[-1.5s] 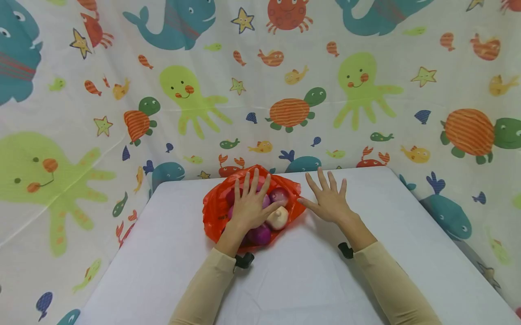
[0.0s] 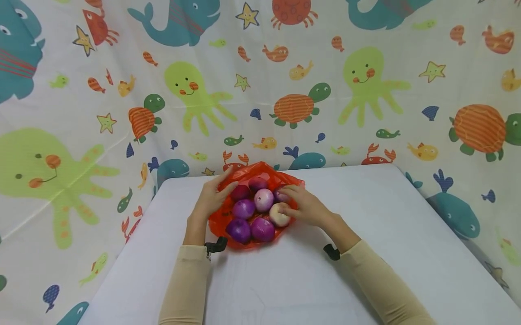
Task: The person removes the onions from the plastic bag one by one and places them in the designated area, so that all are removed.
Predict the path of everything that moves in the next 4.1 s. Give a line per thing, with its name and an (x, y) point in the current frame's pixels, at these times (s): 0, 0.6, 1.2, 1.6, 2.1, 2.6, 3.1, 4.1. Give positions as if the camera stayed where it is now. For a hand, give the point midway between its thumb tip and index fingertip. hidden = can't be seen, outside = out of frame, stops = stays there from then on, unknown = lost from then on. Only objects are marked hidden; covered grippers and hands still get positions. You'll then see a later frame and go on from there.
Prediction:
white onion: (280, 214) (279, 215) (281, 206) (296, 185) (321, 175) (344, 174) (359, 176) (387, 185)
right hand: (274, 202) (273, 216) (275, 208) (291, 186) (315, 174) (339, 171) (355, 174) (386, 181)

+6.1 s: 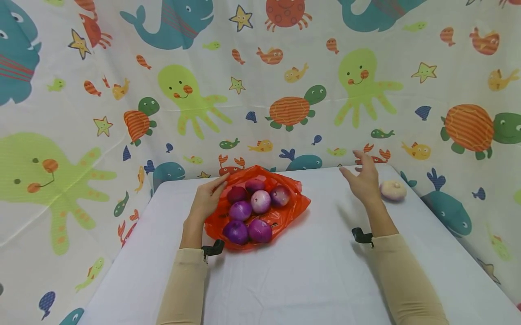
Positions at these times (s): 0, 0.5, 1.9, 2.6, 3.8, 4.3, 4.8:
purple onion: (260, 230) (260, 230) (260, 230) (260, 230) (260, 231) (264, 222) (282, 199)
right hand: (345, 159) (307, 169) (260, 210) (253, 225) (253, 235) (255, 225) (273, 201)

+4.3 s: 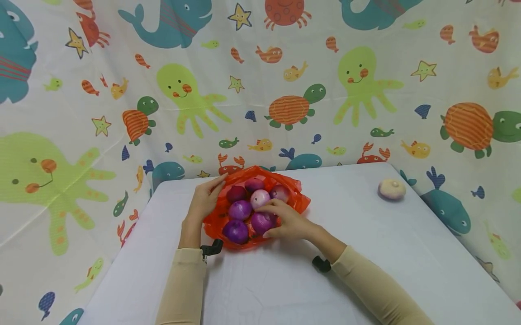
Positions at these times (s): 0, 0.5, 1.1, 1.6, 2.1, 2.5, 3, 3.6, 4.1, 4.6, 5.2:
purple onion: (264, 221) (281, 198) (301, 188) (320, 182) (335, 180) (344, 181) (355, 181) (359, 186) (364, 188) (367, 189) (368, 190)
right hand: (255, 224) (272, 200) (292, 189) (311, 182) (328, 178) (336, 178) (348, 179) (352, 184) (358, 188) (361, 189) (363, 189)

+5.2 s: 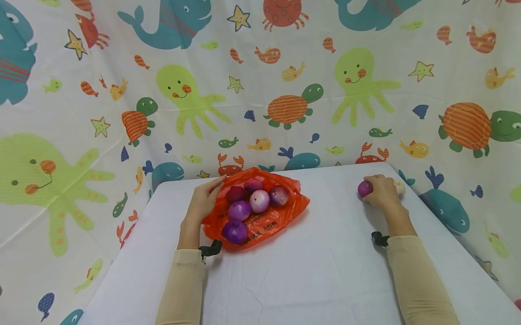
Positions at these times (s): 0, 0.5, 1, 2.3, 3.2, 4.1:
right hand: (361, 189) (362, 188) (353, 167) (297, 177) (268, 194) (270, 199)

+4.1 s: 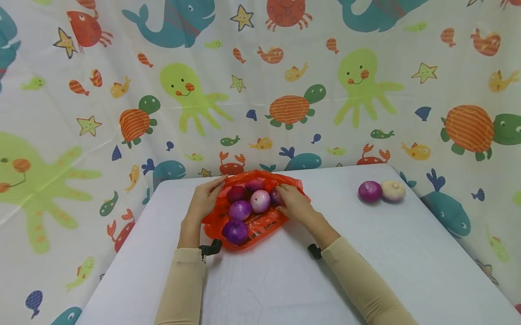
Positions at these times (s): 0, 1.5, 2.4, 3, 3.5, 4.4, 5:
purple and white onion: (278, 196) (278, 202) (283, 189) (292, 184) (303, 181) (321, 182) (333, 180)
right hand: (271, 199) (271, 203) (276, 192) (285, 186) (296, 183) (314, 182) (327, 180)

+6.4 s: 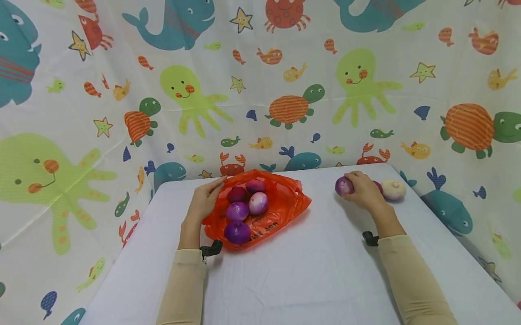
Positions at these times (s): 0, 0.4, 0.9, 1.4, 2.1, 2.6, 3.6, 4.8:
right hand: (341, 186) (341, 188) (342, 190) (345, 190) (342, 183) (323, 169) (281, 181) (262, 192)

